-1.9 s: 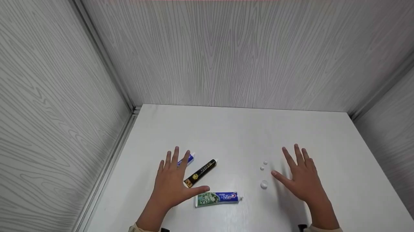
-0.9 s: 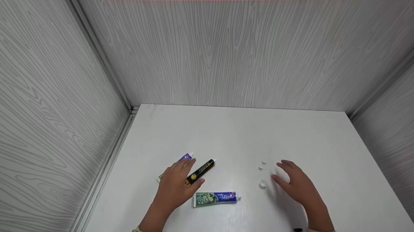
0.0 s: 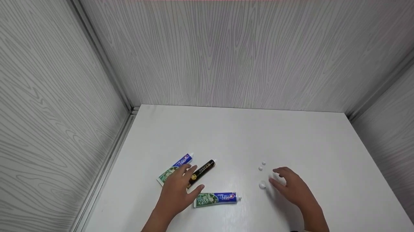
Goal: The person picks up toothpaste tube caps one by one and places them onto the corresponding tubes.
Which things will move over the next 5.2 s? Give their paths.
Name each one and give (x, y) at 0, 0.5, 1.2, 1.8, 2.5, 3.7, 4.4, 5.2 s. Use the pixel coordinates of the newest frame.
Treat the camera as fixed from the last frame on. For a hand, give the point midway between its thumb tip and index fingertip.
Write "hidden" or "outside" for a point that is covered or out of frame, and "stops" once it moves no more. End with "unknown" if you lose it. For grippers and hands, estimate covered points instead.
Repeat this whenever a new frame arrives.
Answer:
left hand: (199, 173) (199, 175) (201, 181) (203, 185) (209, 189) (222, 195) stops
right hand: (268, 171) (267, 172) (266, 173) (264, 173) (263, 168) (257, 165) (257, 168) (259, 169)

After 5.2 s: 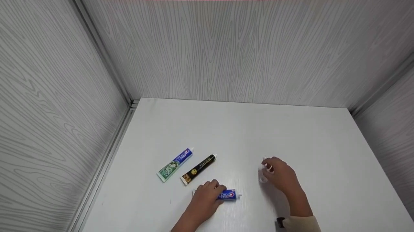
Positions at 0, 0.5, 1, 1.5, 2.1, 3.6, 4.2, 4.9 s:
small white tube cap: (263, 166) (259, 173) (258, 179) (250, 183) (247, 185) stops
left hand: (223, 191) (221, 185) (224, 183) (226, 183) (228, 184) (229, 186) stops
right hand: (260, 164) (257, 172) (255, 177) (247, 182) (243, 183) (242, 183) (246, 177) (246, 186)

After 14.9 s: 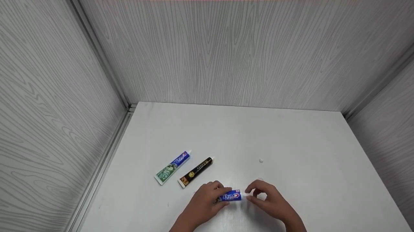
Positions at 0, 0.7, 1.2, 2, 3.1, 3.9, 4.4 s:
blue and green toothpaste tube: (224, 197) (220, 195) (220, 197) (214, 195) stops
blue and green toothpaste tube: (172, 168) (172, 168) (172, 168) (172, 168) (172, 168) (172, 168) (183, 158)
left hand: (229, 193) (224, 192) (223, 193) (216, 187) (197, 174) (192, 163) (188, 154)
right hand: (243, 191) (246, 188) (246, 183) (250, 177) (259, 159) (260, 156) (259, 153)

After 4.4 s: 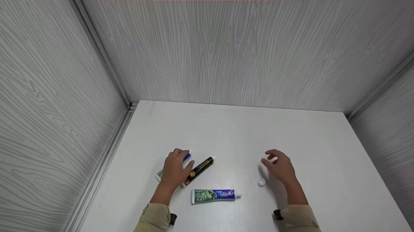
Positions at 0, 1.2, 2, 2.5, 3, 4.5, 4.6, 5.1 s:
blue and green toothpaste tube: (185, 158) (184, 156) (190, 157) (203, 164) (213, 173) (226, 180) stops
small white tube cap: (263, 159) (263, 160) (266, 162) (261, 165) (258, 167) (248, 172) stops
left hand: (189, 153) (184, 154) (189, 154) (202, 158) (215, 163) (228, 173) stops
right hand: (260, 153) (260, 158) (261, 159) (256, 163) (253, 164) (244, 170) stops

